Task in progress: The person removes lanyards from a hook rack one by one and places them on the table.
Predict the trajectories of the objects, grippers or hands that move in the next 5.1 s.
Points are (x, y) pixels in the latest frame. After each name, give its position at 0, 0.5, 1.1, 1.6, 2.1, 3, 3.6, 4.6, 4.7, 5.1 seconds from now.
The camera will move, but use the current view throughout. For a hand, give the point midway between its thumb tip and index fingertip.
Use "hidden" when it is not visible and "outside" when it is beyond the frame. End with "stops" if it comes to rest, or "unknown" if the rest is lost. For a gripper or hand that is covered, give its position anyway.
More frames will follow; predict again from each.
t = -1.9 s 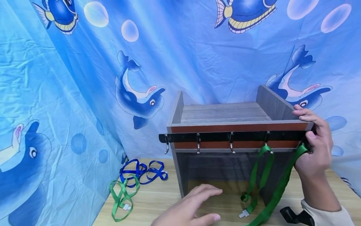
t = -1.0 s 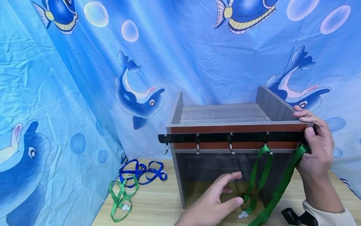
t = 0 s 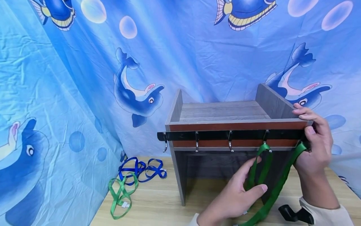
green lanyard with white clip: (256, 172) (259, 175) (253, 169) (255, 178) (238, 176) (200, 180) (162, 175) (144, 169) (146, 171) (150, 180)
left hand: (263, 173) (267, 185) (257, 182) (250, 182) (236, 172) (190, 158) (150, 156) (133, 156) (135, 159) (142, 170)

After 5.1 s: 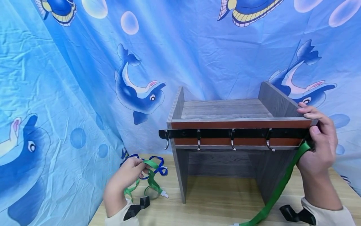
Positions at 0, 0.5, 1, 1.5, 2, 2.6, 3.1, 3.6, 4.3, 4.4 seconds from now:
green lanyard with white clip: (151, 178) (153, 186) (150, 190) stops
green lanyard with white clip: (279, 190) (279, 190) (279, 190) (279, 190) (279, 190) (279, 190) (279, 190) (279, 190) (294, 179) (294, 178)
left hand: (143, 167) (143, 182) (144, 179) (157, 168) (163, 180) (218, 193) (268, 180) (298, 188) (304, 187) (301, 184)
right hand: (305, 120) (306, 121) (307, 120) (305, 121) (307, 120) (314, 122) (320, 122) stops

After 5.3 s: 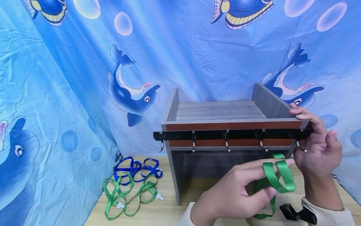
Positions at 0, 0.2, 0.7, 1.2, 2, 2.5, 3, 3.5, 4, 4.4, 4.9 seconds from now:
green lanyard with white clip: (274, 179) (261, 179) (233, 176) (211, 169) (161, 165) (137, 162) (125, 165) (121, 173) (125, 185) (130, 190) (131, 191)
left hand: (282, 182) (269, 173) (237, 172) (197, 162) (139, 150) (112, 152) (105, 149) (112, 151) (120, 163) (127, 179) (127, 187)
right hand: (309, 121) (308, 121) (304, 120) (302, 121) (300, 120) stops

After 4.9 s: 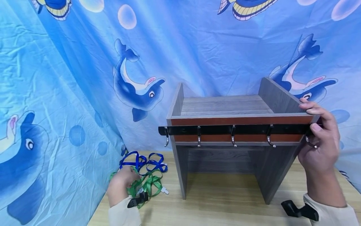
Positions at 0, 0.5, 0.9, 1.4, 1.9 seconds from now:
left hand: (133, 181) (131, 178) (127, 165) (132, 142) (140, 139)

